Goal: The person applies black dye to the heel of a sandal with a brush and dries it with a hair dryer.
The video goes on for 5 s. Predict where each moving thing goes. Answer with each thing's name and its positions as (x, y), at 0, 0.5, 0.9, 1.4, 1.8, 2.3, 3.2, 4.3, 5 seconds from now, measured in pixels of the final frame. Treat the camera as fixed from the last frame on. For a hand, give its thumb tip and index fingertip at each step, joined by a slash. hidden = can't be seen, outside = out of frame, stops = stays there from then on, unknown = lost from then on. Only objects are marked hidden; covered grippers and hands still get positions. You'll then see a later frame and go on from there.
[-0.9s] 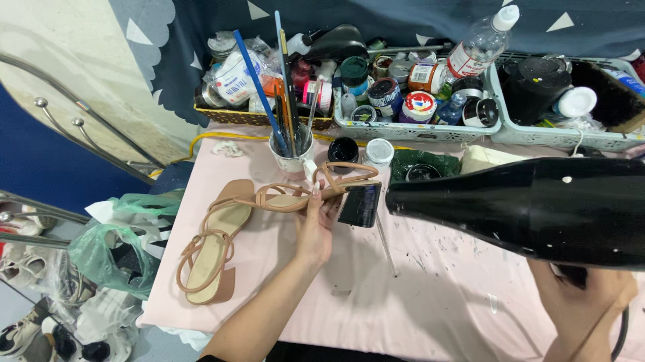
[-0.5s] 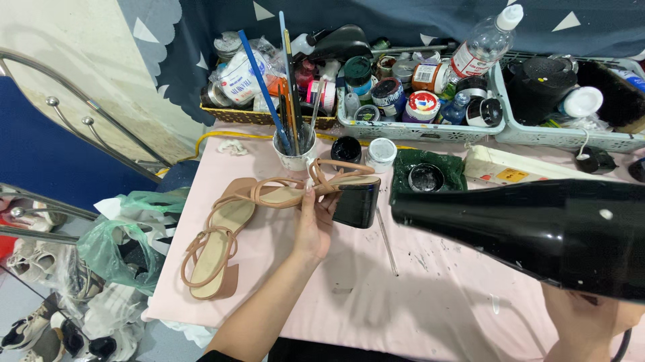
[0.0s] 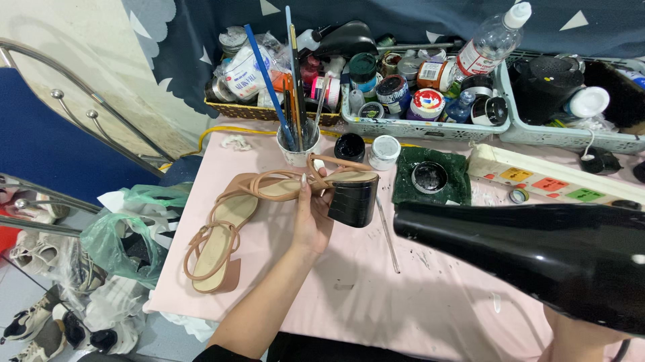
black hair dryer: (544, 256) (538, 267) (528, 274) (532, 254) (525, 266) (532, 253) (540, 258) (537, 235) (523, 224)
left hand: (303, 182)/(323, 171) (309, 185)/(312, 167) (320, 191)/(299, 177) (318, 191)/(289, 178) (327, 195)/(306, 181) (320, 190)/(299, 178) (313, 191)/(295, 179) (309, 188)/(315, 175) (307, 186)/(321, 172)
right hand: (547, 268)/(634, 278) (556, 275)/(639, 277) (555, 279)/(630, 274) (560, 281)/(628, 270) (566, 278)/(626, 260) (566, 275)/(617, 250) (571, 289)/(600, 259) (538, 254)/(559, 251) (518, 268)/(543, 258)

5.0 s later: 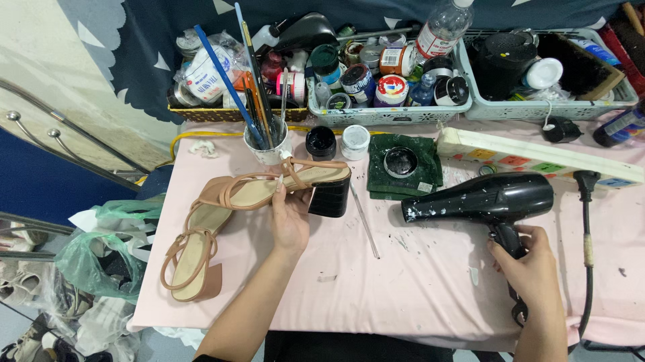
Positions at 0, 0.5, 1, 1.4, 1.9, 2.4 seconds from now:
tan sandal with black heel: (285, 188) (280, 186) (284, 188) (292, 192) (293, 193) (316, 197)
small round cap: (486, 171) (486, 171) (486, 171) (486, 171) (467, 169) (443, 167)
left hand: (278, 184)/(291, 169) (278, 184)/(290, 171) (288, 190)/(281, 171) (294, 193)/(293, 174) (297, 194)/(288, 176) (327, 199)/(317, 177)
right hand: (492, 243)/(515, 231) (492, 242)/(523, 235) (481, 171)/(490, 166) (489, 171)/(491, 165) (466, 179)/(456, 166) (436, 181)/(435, 166)

